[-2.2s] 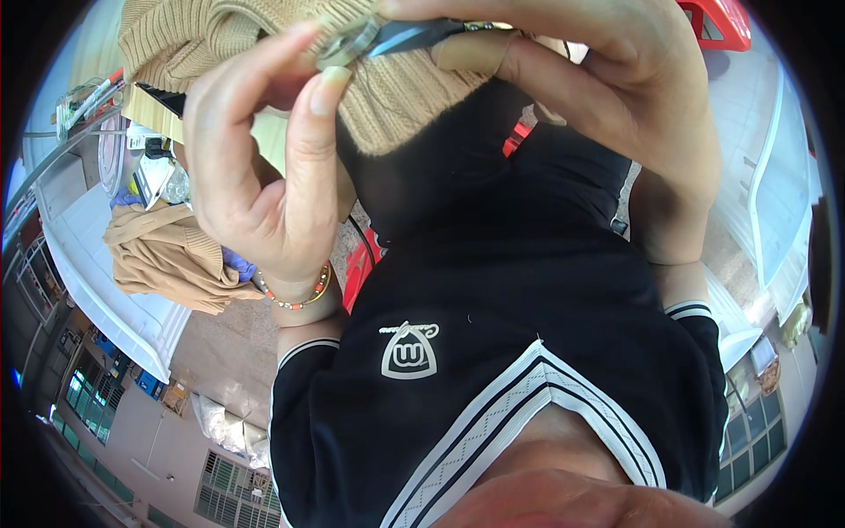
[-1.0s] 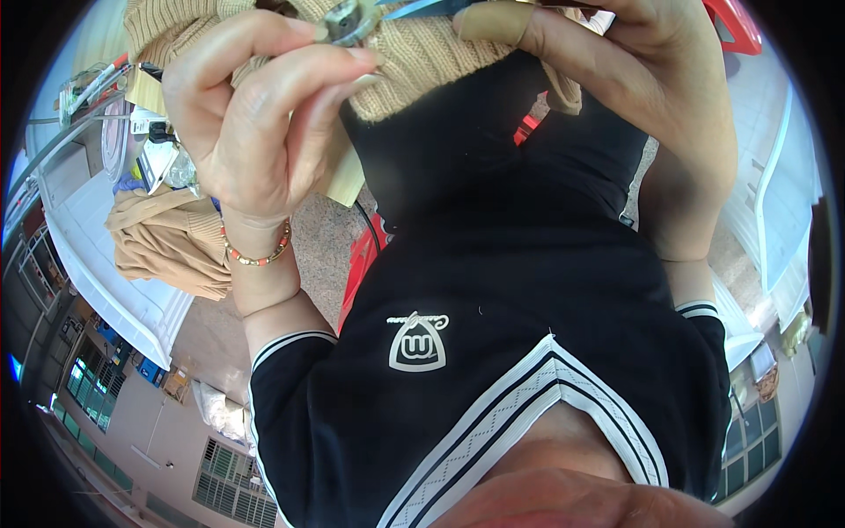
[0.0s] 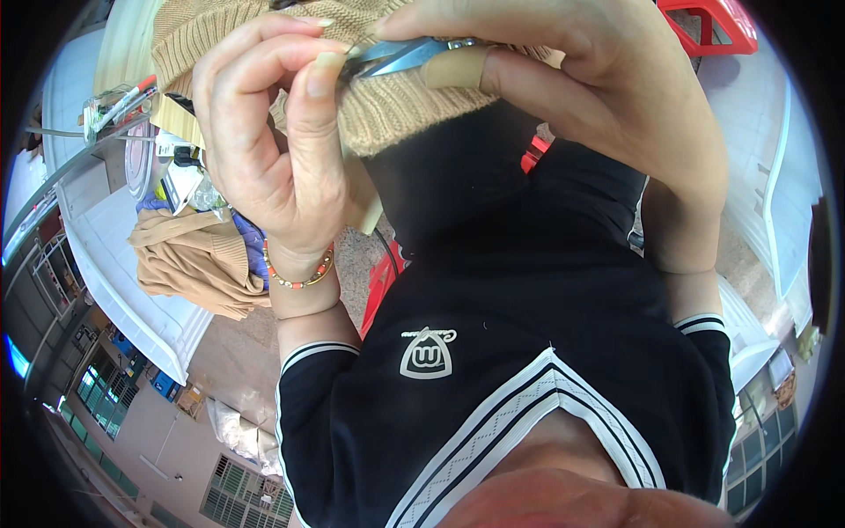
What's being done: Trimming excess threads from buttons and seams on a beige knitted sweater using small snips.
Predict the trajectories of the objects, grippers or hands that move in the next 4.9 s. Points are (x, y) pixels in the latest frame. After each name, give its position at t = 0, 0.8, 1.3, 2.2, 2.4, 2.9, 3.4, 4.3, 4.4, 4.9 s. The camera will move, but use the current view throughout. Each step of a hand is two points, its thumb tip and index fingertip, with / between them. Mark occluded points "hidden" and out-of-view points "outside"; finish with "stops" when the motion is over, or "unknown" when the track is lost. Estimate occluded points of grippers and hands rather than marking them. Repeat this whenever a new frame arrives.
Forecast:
small thread snips: (416, 53) (390, 38) (382, 44) (666, 28) (725, 70) (708, 41) (665, 26) (576, 13) (550, 12) (550, 11)
beige knitted sweater: (330, 66) (314, 41) (308, 46) outside outside outside outside (397, 18) (382, 23) (389, 14)
left hand: (323, 55)/(321, 42) (307, 42)/(312, 24) (305, 43)/(307, 24) outside outside outside outside (245, 85)/(249, 48) (249, 115)/(247, 80) (293, 130)/(268, 93)
right hand: (521, 60)/(472, 6) (454, 45)/(392, 2) (439, 47)/(384, 8) (612, 64)/(612, 46) (672, 90)/(682, 85) (666, 48)/outside (651, 49)/outside (572, 51)/outside (562, 48)/outside (569, 38)/outside

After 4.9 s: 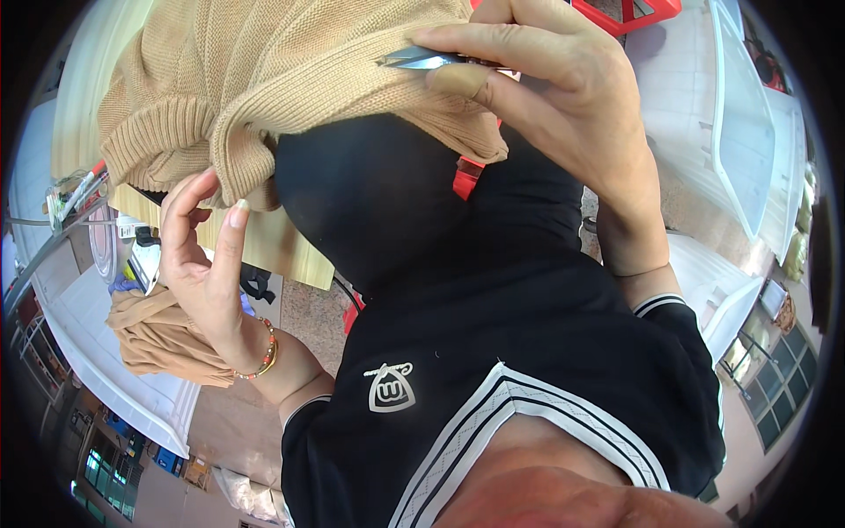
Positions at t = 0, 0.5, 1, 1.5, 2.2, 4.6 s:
small thread snips: (436, 58) (461, 37) (613, 16) (689, 26) (618, 10) hidden
beige knitted sweater: (304, 79) (283, 83) (367, 102) (394, 57) (341, 84) (283, 2)
left hand: (238, 209)/(210, 177) (208, 178)/(216, 155) (294, 186)/(295, 112) (245, 125)/(245, 92) (204, 122)/(238, 87) unknown
right hand: (458, 80)/(441, 29) (439, 73)/(428, 15) (749, 73)/(729, 47) (705, 58)/(697, 47) (598, 23)/(587, 17) (657, 85)/(627, 53)

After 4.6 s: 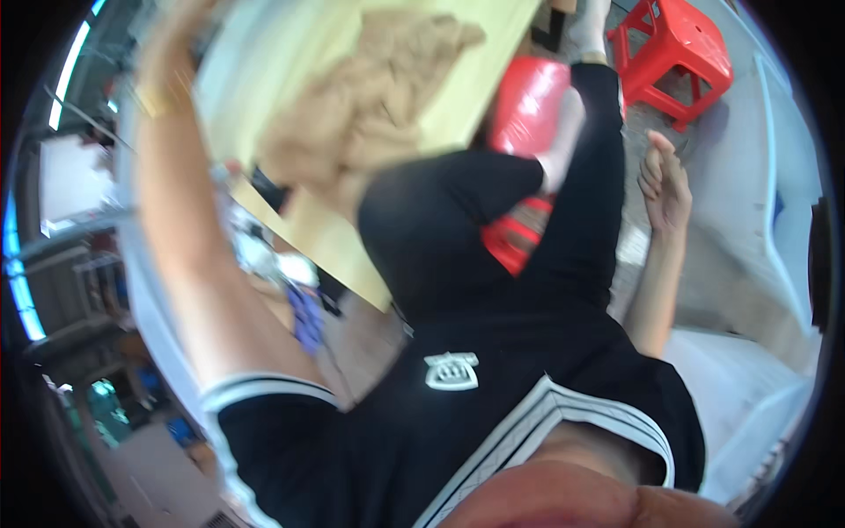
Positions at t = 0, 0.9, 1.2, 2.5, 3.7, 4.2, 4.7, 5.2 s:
small thread snips: hidden (446, 113) hidden outside hidden hidden (455, 248) (448, 247)
beige knitted sweater: hidden (266, 91) (243, 135) (333, 125) (329, 232) (307, 226) (339, 230) (345, 236)
left hand: (236, 47)/(249, 40) (124, 76)/(147, 47) (109, 149)/(134, 108) (210, 149)/(220, 130) (321, 260)/(310, 239) (339, 241)/(335, 225) (341, 255)/(342, 237) (356, 267)/(351, 242)
right hand: (657, 147)/(629, 124) (427, 122)/(422, 70) (424, 67)/(424, 61) outside (395, 88)/(398, 83) (358, 214)/(335, 195) (408, 233)/(395, 215) (426, 269)/(412, 219)

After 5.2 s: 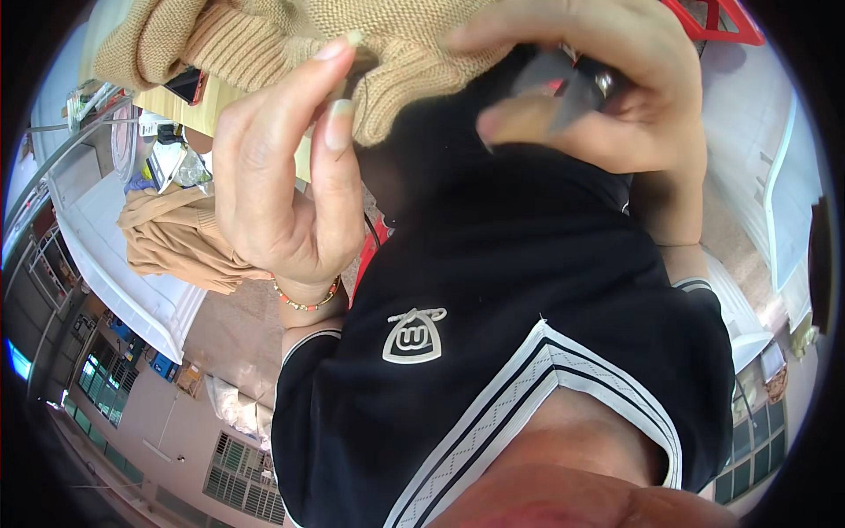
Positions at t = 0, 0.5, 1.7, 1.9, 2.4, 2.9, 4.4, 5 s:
small thread snips: (584, 87) (436, 45) (456, 34) (450, 23) (477, 34) (393, 32) (342, 46) (395, 31)
beige knitted sweater: (317, 40) (284, 53) (304, 53) (308, 45) (307, 44) (256, 45) (247, 40) outside
left hand: (334, 104)/(332, 49) (356, 128)/(323, 54) (328, 146)/(287, 88) (423, 130)/(380, 51) (365, 104)/(367, 72) (289, 83)/(269, 73) (258, 70)/(235, 62) (350, 118)/(340, 65)
right hand: (525, 117)/(495, 12) (469, 69)/outside (478, 62)/outside (487, 63)/outside (511, 74)/outside (451, 67)/(403, 5) (674, 43)/(668, 2) (580, 14)/outside

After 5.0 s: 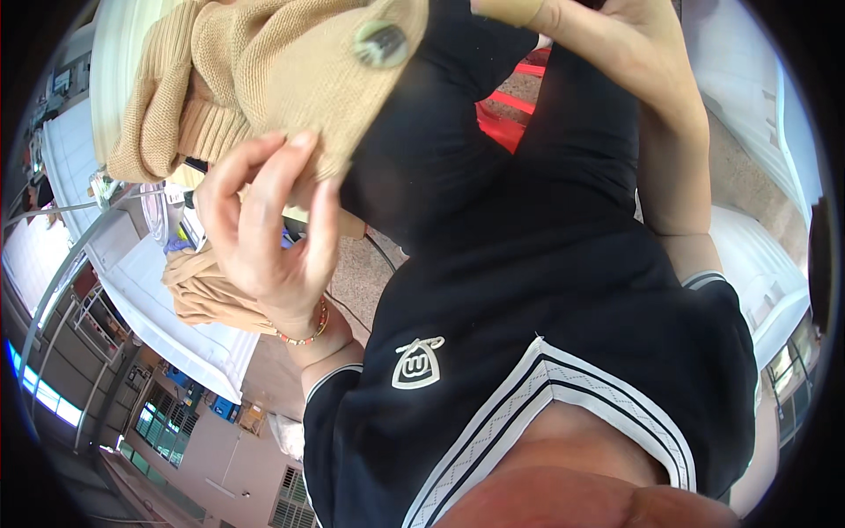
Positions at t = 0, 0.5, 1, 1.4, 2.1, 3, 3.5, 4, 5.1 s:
small thread snips: (339, 89) (385, 65) (408, 39) (393, 112) (372, 127) (371, 129) (383, 120) (361, 134) hidden
beige knitted sweater: (277, 79) (221, 135) (251, 135) (254, 136) (256, 132) (259, 132) (259, 127) (255, 129) (276, 110)
left hand: (327, 174)/(298, 137) (295, 213)/(276, 190) (303, 177)/(268, 164) (311, 171)/(277, 167) (311, 175)/(265, 179) (314, 171)/(266, 176) (316, 172)/(268, 177) (315, 171)/(266, 180) (288, 202)/(262, 169)
right hand: (479, 15)/outside (387, 121)/(310, 38) (402, 67)/(354, 29) (422, 150)/(352, 81) (423, 161)/(363, 101) (420, 156)/(357, 96) (422, 142)/(362, 93) (408, 155)/(358, 101) (452, 45)/outside

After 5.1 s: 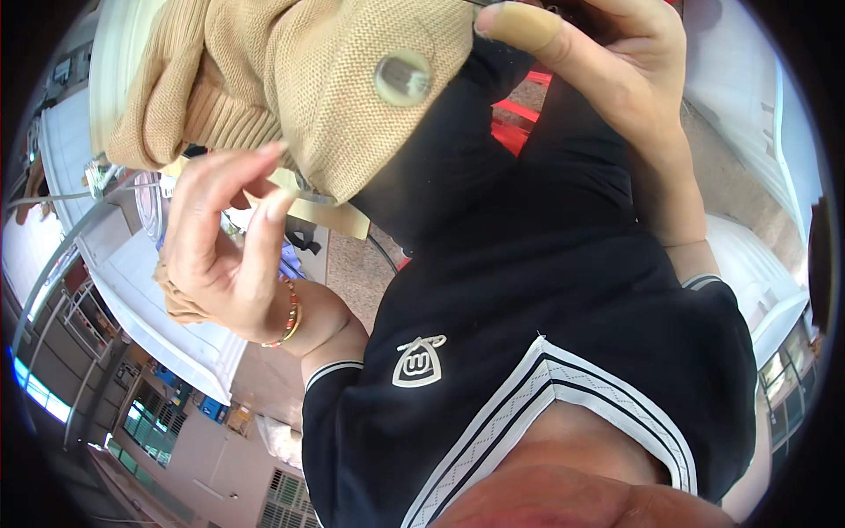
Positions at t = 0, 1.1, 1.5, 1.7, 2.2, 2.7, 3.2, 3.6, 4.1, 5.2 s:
small thread snips: hidden (465, 85) (458, 93) (464, 91) (427, 97) (459, 54) (484, 24) (502, 4) (436, 82) (387, 117)
beige knitted sweater: (297, 86) (315, 52) (309, 61) (314, 60) (318, 58) (307, 73) (287, 75) (286, 82) (271, 88) (265, 98)
left hand: (298, 187)/(273, 150) (369, 116)/(330, 90) (364, 121)/(328, 98) (364, 126)/(330, 103) (363, 128)/(331, 104) (334, 166)/(317, 154) (285, 175)/(279, 163) (235, 170)/(229, 149) (334, 147)/(290, 124) (326, 152)/(279, 145)
right hand: (487, 37)/outside (478, 123)/(449, 43) (471, 127)/(441, 50) (483, 132)/(460, 44) (457, 128)/(431, 47) (467, 55)/outside (502, 21)/outside (468, 43)/outside (458, 127)/(415, 43) (403, 131)/(362, 71)

